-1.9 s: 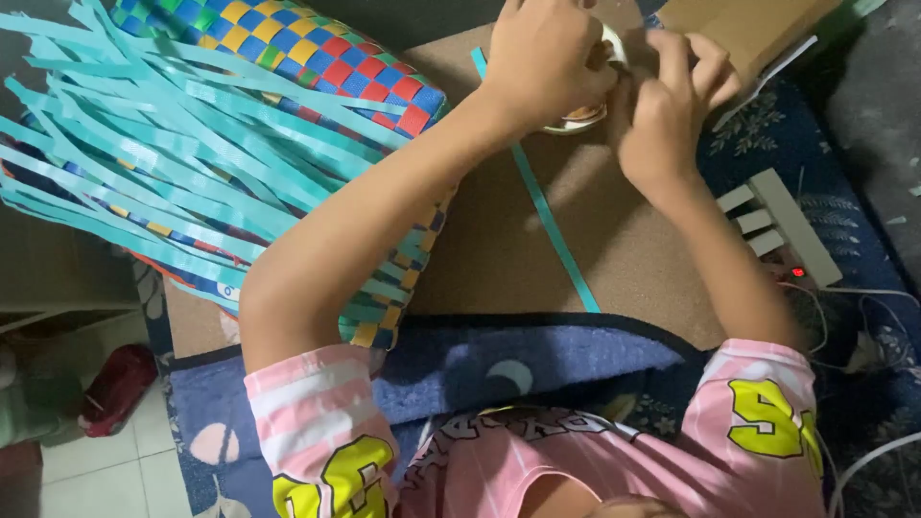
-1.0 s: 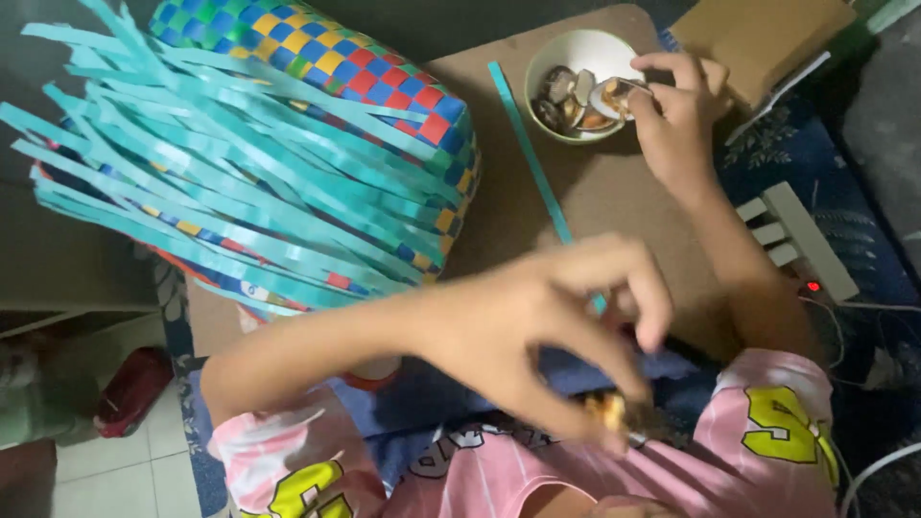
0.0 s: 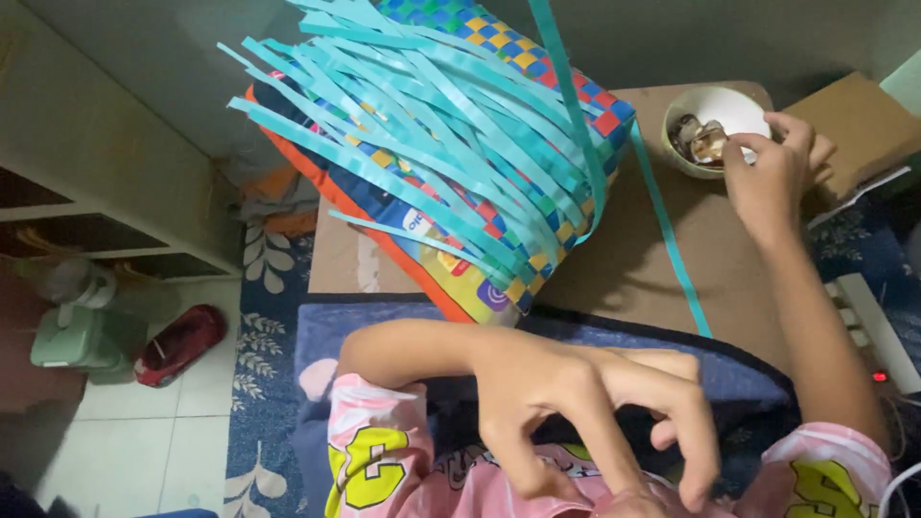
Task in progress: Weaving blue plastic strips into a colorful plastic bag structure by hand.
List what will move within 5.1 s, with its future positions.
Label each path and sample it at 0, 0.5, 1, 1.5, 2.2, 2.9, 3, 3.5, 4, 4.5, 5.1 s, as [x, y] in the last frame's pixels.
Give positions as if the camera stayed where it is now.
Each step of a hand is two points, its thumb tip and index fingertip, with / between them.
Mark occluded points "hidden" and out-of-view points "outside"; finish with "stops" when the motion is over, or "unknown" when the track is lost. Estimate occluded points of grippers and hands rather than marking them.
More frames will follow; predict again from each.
teal plastic strip: [668, 227] [668, 227] [668, 227] [668, 227] [668, 227] [668, 227] [668, 227] [668, 227] [668, 227] [668, 227] [707, 195]
left hand: [569, 495]/outside [507, 368]/[570, 380] [518, 313]/[565, 291] [515, 314]/[569, 278] [666, 265]/[657, 266] [649, 269]/[703, 271] [649, 269]/[730, 264] [654, 276]/[715, 276] [719, 255]/[760, 240] [683, 349]/[707, 315] [460, 374]/[453, 328]
right hand: [729, 143]/[730, 146] [692, 164]/[698, 139] [641, 270]/[684, 214] [727, 426]/[621, 369] outside/[700, 467] outside/[582, 392] outside/[580, 401] [721, 502]/[607, 431] [714, 315]/[737, 262] [725, 314]/[787, 253] [816, 274]/[867, 239]

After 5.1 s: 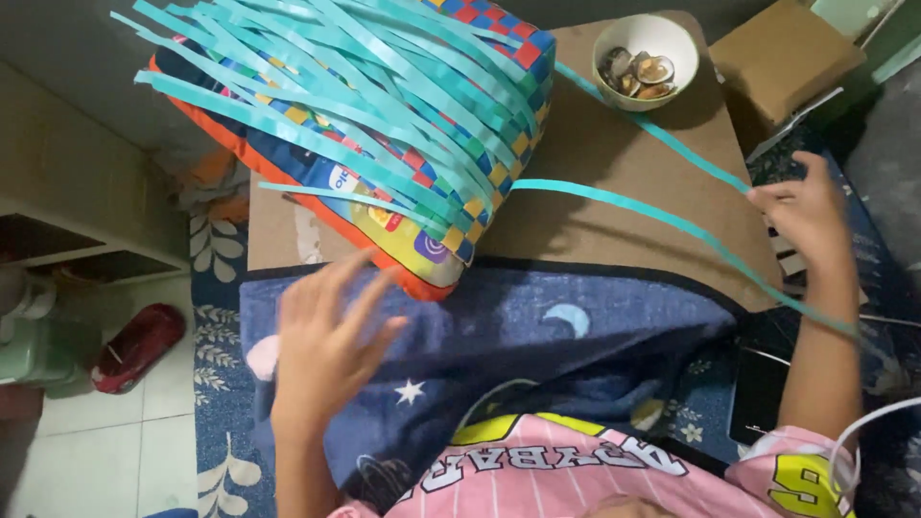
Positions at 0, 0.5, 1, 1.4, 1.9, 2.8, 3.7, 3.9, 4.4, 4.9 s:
teal plastic strip: [655, 132] [621, 123] [562, 107] [472, 82] [411, 83] [405, 111] [432, 119] [430, 118] [424, 110] [421, 93]
left hand: [401, 317]/[387, 269] [327, 310]/[303, 283] [418, 171]/[409, 114] [456, 138]/[417, 41] [402, 112]/[337, 15] [402, 118]/[389, 54] [399, 98]/[388, 53] [394, 98]/[393, 52] [388, 91]/[403, 48] [406, 100]/[418, 58]

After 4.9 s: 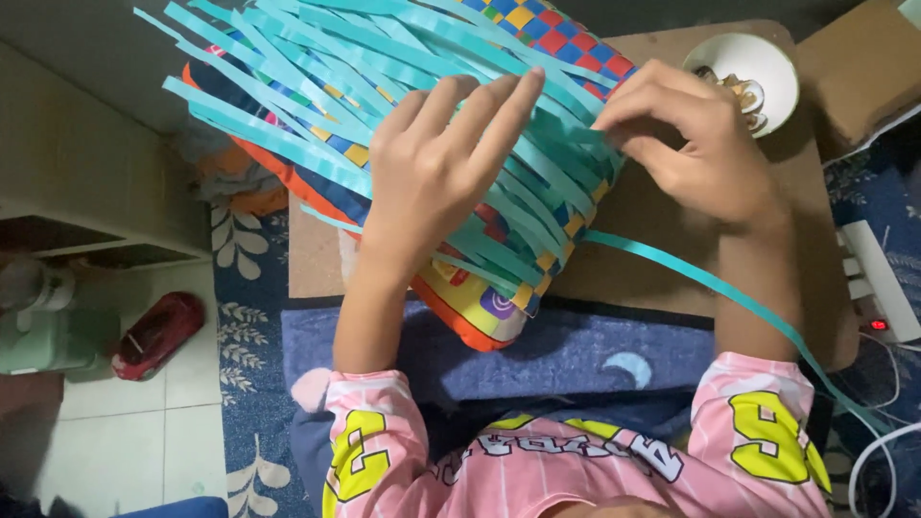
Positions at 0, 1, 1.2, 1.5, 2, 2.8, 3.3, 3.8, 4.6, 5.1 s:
teal plastic strip: [525, 98] [525, 48] [526, 43] [522, 37] [523, 44] hidden hidden hidden hidden hidden
left hand: [503, 104]/[531, 62] [560, 139]/[596, 63] [560, 142]/[597, 67] [566, 145]/[598, 67] [568, 142]/[588, 66] [436, 288]/[435, 258] [272, 395]/[263, 383] [296, 262]/[286, 264] [339, 241]/[277, 235] [338, 251]/[311, 261]
right hand: [618, 141]/[604, 130] [656, 113]/[649, 95] [658, 114]/[650, 92] [659, 115]/[649, 94] [665, 107]/[655, 82] [819, 270]/[865, 225] [821, 369]/[862, 353] [858, 187]/[853, 227] [849, 211]/[872, 220] unknown

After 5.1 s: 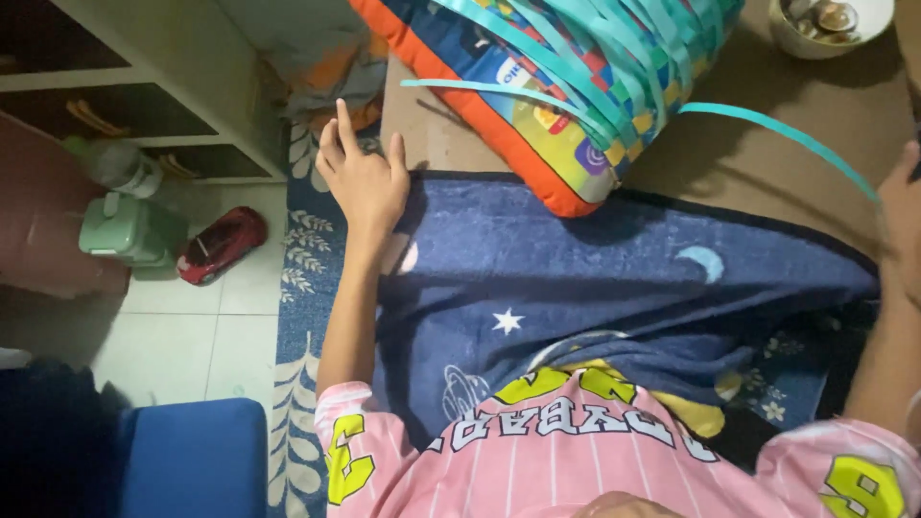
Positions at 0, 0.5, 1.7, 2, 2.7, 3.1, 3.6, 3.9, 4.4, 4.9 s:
checkered woven bag with teal strips: [576, 75] [576, 75] [576, 75] [576, 75] [576, 75] [576, 75] [576, 75] [576, 75] [576, 75] [482, 65]
left hand: [399, 136]/[368, 150] [279, 315]/[242, 290] [274, 445]/[275, 449] [260, 445]/[258, 447] unknown

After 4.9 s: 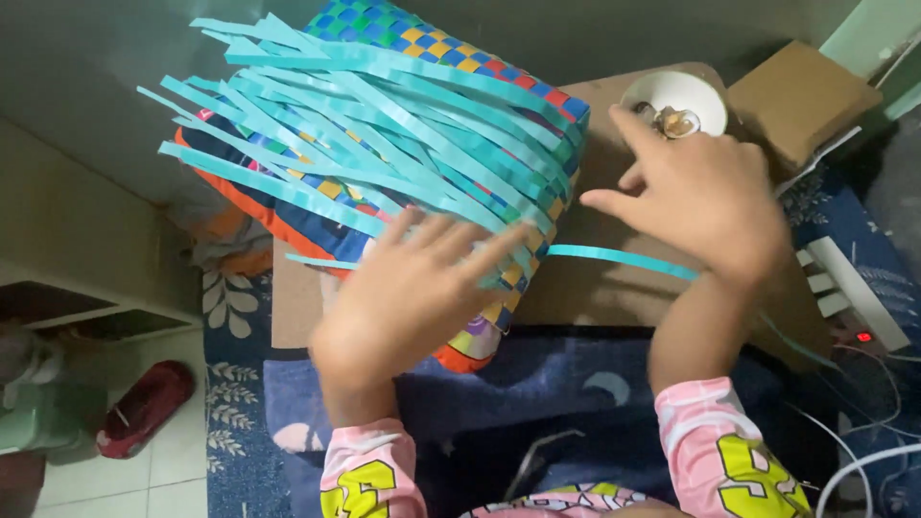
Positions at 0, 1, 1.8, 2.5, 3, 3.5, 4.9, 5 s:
checkered woven bag with teal strips: [410, 165] [420, 142] [419, 154] [439, 156] [424, 158] [434, 153] [423, 160] [421, 159]
left hand: [502, 294]/[526, 215] [567, 253]/[567, 235] [582, 262]/[594, 230] [449, 196]/[409, 115] [401, 182]/[361, 110] [361, 198]/[363, 115] [341, 163]/[364, 99] [341, 166]/[365, 103]
right hand: [596, 199]/[617, 107] [617, 202]/[625, 96] [580, 245]/[571, 145] [578, 326]/[515, 268] [602, 113]/[613, 54] [503, 302]/[376, 249] [434, 324]/[363, 270] [434, 321]/[354, 271]

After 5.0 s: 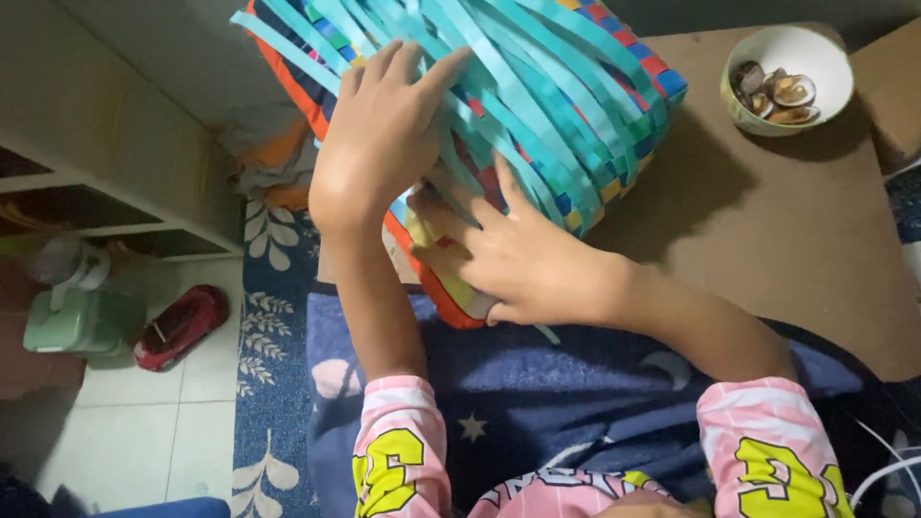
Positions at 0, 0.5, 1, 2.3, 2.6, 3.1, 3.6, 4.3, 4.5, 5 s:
checkered woven bag with teal strips: [489, 122] [484, 129] [486, 133] [594, 110] [577, 98] [594, 79] [626, 63] [636, 68] [651, 72] [591, 103]
teal plastic strip: hidden hidden hidden hidden hidden hidden [886, 266] outside outside [758, 126]
left hand: [420, 119]/[460, 49] [415, 129]/[429, 48] [401, 141]/[450, 31] [502, 233]/[537, 175] [495, 251]/[526, 193] [529, 218]/[551, 163] [605, 213]/[604, 194] [664, 188]/[668, 164] [740, 150]/[774, 115] [698, 153]/[750, 89]
right hand: [493, 298]/[420, 235] [487, 355]/[412, 303] [587, 376]/[533, 319] outside [836, 283]/[837, 277] [850, 284]/[847, 274] outside outside outside [774, 170]/outside

